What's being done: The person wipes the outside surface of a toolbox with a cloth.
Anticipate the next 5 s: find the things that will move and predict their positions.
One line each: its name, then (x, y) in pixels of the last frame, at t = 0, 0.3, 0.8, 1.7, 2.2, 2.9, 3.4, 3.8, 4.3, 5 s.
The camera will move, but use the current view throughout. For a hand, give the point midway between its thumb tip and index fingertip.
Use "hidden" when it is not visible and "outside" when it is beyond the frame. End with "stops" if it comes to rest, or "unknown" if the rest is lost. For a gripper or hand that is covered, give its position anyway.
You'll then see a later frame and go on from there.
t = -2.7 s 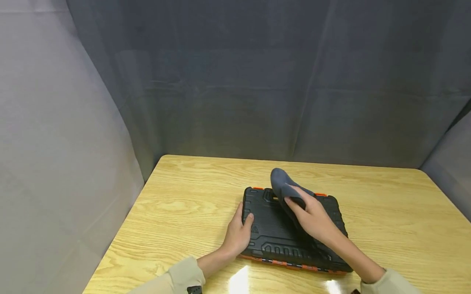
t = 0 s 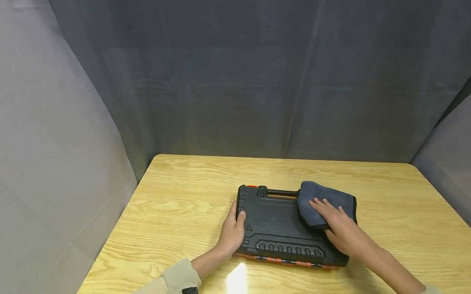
dark blue-grey cloth: (326, 205) (324, 207) (285, 206) (247, 206) (254, 210) (285, 212) (317, 214) (331, 218) (319, 220) (256, 213)
right hand: (320, 213) (317, 216) (282, 213) (246, 210) (253, 217) (287, 219) (315, 221) (327, 224) (313, 225) (256, 218)

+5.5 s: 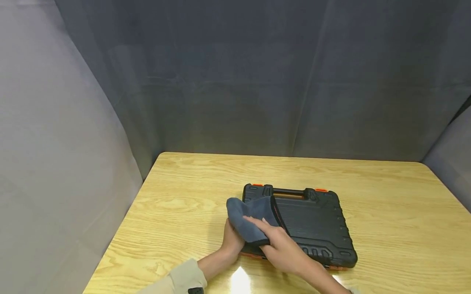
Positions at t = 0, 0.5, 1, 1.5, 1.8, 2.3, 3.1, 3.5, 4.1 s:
dark blue-grey cloth: (255, 219) (263, 227) (289, 230) (323, 232) (333, 232) (322, 227) (283, 239) (322, 243) hidden
right hand: (258, 225) (265, 236) (290, 238) (322, 239) (331, 238) (322, 234) (289, 251) (325, 254) unknown

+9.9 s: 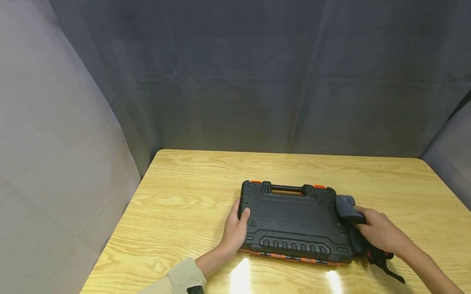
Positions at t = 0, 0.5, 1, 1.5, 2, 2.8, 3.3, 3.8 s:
dark blue-grey cloth: (355, 226) (358, 237) (362, 253) (367, 256) (320, 238) (261, 257) (267, 258) (286, 258)
right hand: (353, 212) (358, 225) (361, 242) (366, 248) (320, 247) (255, 283) (260, 281) (281, 282)

